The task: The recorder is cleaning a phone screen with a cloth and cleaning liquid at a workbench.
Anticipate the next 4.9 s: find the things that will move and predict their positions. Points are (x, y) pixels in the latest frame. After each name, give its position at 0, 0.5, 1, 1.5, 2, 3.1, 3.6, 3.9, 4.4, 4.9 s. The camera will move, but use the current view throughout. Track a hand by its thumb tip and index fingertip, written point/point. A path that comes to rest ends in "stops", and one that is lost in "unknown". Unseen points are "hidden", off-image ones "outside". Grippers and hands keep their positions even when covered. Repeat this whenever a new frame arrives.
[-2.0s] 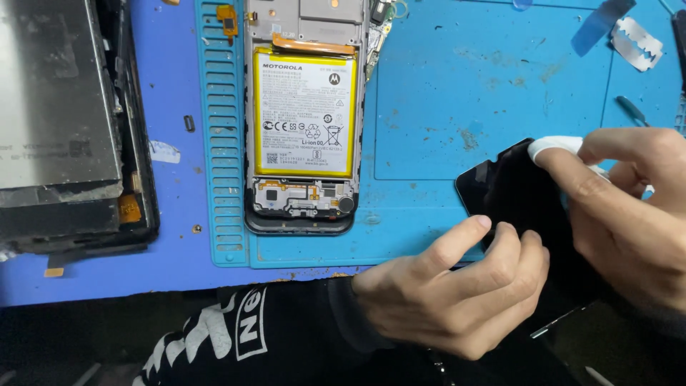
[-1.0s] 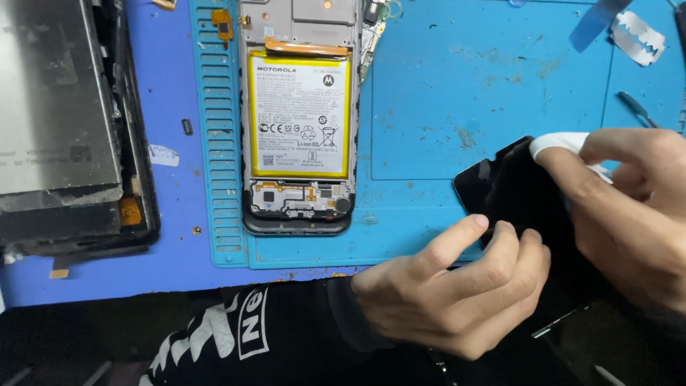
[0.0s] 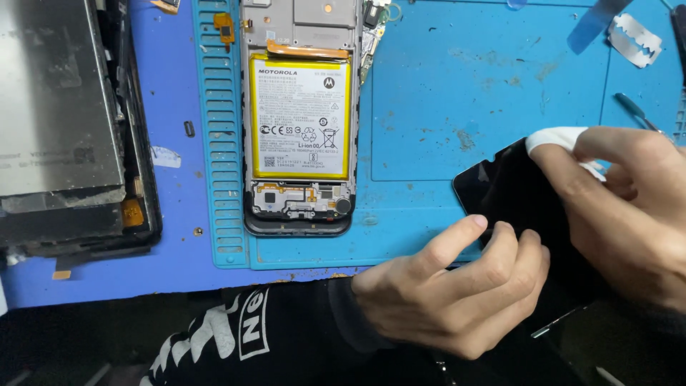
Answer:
white cleaning cloth: (556, 139) (559, 142) (555, 141) (547, 139) (547, 142) (546, 140) (556, 141) (543, 142) (551, 146) (560, 169)
left hand: (496, 283)/(515, 247) (508, 288)/(517, 251) (507, 287)/(520, 250) (510, 289)/(518, 252) (511, 287)/(517, 253) (508, 287)/(514, 252) (507, 286)/(515, 249) (507, 286)/(513, 251) (509, 289)/(520, 250) (497, 284)/(518, 249)
right hand: (580, 172)/(543, 149) (575, 183)/(537, 153) (570, 183)/(535, 153) (568, 190)/(529, 148) (572, 191)/(527, 152) (568, 188)/(527, 151) (586, 185)/(543, 152) (571, 185)/(526, 152) (583, 187)/(541, 160) (579, 211)/(546, 177)

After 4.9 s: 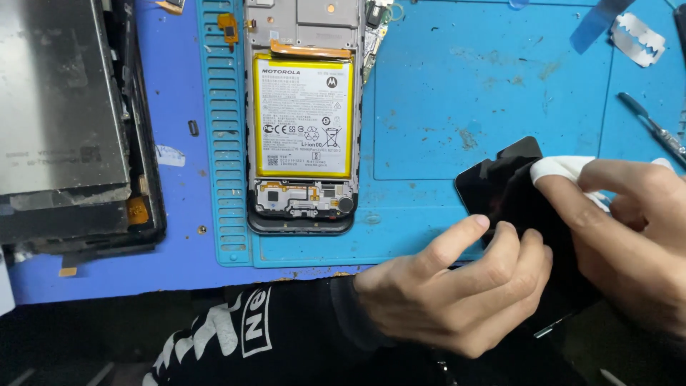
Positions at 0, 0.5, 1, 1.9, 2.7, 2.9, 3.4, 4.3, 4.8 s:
white cleaning cloth: (562, 168) (561, 150) (567, 140) (562, 143) (553, 144) (543, 143) stops
left hand: (498, 281)/(519, 247) (515, 285)/(526, 250) (512, 286)/(527, 251) (506, 287)/(521, 252) (505, 286)/(513, 251) (502, 283)/(510, 252) (503, 289)/(512, 253) stops
right hand: (581, 210)/(547, 176) (586, 184)/(547, 156) (591, 174)/(548, 148) (591, 189)/(549, 157) (579, 190)/(531, 151) (561, 194)/(526, 149) (566, 190)/(526, 149) (559, 190)/(528, 146) (559, 204)/(526, 148)

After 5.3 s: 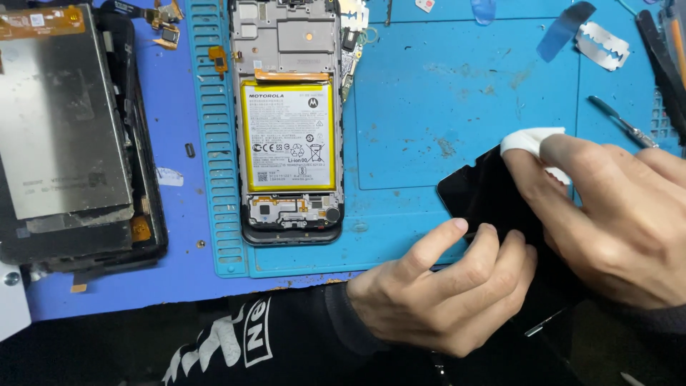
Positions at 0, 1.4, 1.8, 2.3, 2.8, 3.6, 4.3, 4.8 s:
white cleaning cloth: (530, 142) (512, 146) (513, 138) (514, 151) (506, 149) (512, 165) (525, 178) (523, 179)
black phone screen: (513, 221) (510, 225) (488, 213) (486, 225) (485, 225) (489, 230) stops
left hand: (500, 283)/(509, 248) (497, 278)/(508, 242) (473, 270)/(487, 236) (471, 280)/(482, 247) (470, 283)/(480, 250) (479, 279)/(492, 247) (483, 278)/(495, 248) (482, 280)/(500, 248)
right hand: (548, 186)/(513, 147) (529, 183)/(506, 149) (532, 190)/(496, 146) (537, 195)/(495, 159) (531, 187)/(488, 154) (540, 218)/(499, 176) (545, 222)/(511, 191) (546, 225)/(509, 191)

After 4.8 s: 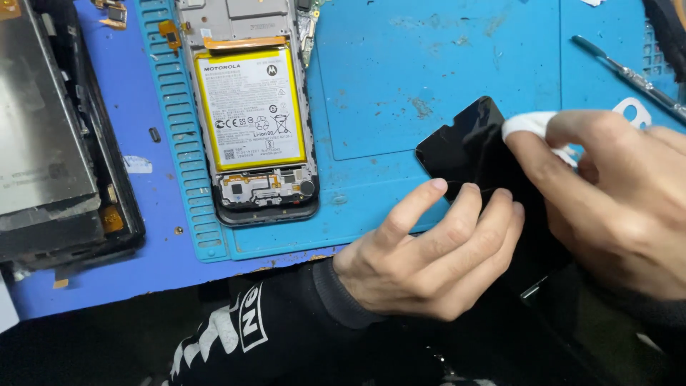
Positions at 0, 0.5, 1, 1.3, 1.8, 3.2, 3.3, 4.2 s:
white cleaning cloth: (531, 125) (534, 128) (626, 150) (583, 146) (523, 137) (654, 91) (633, 103) (511, 142)
black phone screen: (497, 186) (500, 192) (523, 191) (496, 176) (487, 173) (494, 179) (496, 177) (460, 181)
left hand: (489, 238)/(509, 202) (491, 245)/(513, 208) (495, 272)/(515, 250) (502, 244)/(516, 233) (481, 251)/(498, 221) (521, 244)/(536, 218) (532, 244)/(553, 216) (470, 269)/(477, 233)
right hand: (559, 175)/(515, 140) (560, 180)/(517, 142) (637, 203)/(600, 161) (613, 213)/(552, 155) (574, 195)/(514, 154) (645, 148)/(620, 116) (645, 149)/(615, 119) (559, 197)/(491, 151)

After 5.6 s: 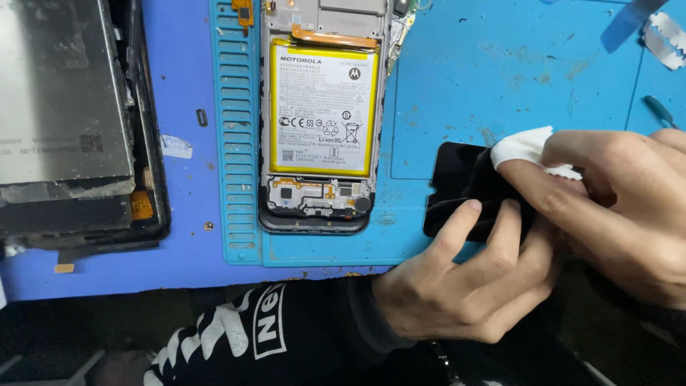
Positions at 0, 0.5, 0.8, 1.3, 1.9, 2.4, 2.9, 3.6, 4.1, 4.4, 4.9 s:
white cleaning cloth: (523, 147) (538, 143) (525, 143) (539, 144) (514, 144) (521, 143) (528, 146) (551, 153) (548, 154) (564, 158) (523, 152)
black phone screen: (512, 196) (513, 190) (510, 194) (514, 196) (513, 198) (518, 200) (518, 198) (530, 205) (526, 203) (533, 206) (525, 206)
left hand: (531, 276)/(538, 241) (527, 272)/(530, 237) (526, 272)/(532, 237) (529, 271)/(529, 235) (530, 277)/(537, 241) (531, 274)/(536, 240) (532, 276)/(539, 244) (497, 289)/(518, 264) (504, 289)/(519, 266) (513, 286)/(527, 267) (513, 285)/(531, 270)
right hand: (544, 203)/(508, 164) (566, 191)/(516, 162) (552, 192)/(504, 156) (558, 184)/(516, 162) (546, 195)/(494, 160) (545, 188)/(502, 161) (554, 194)/(511, 162) (579, 189)/(537, 165) (580, 198)/(532, 170) (596, 189)/(549, 168) (574, 212)/(513, 165)

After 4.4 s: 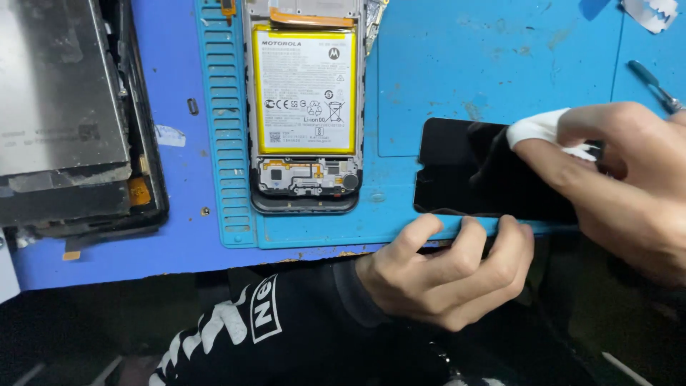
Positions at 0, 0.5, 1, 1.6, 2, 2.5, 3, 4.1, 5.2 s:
white cleaning cloth: (538, 129) (499, 126) (504, 130) (548, 130) (503, 123) (517, 124) (520, 124) (517, 130) (534, 131)
right hand: (572, 157)/(524, 139) (554, 182)/(490, 139) (550, 170)/(492, 146) (570, 162)/(529, 141) (552, 181)/(493, 140) (557, 170)/(502, 142) (557, 169)/(502, 141) (567, 196)/(506, 142) (570, 172)/(518, 140)

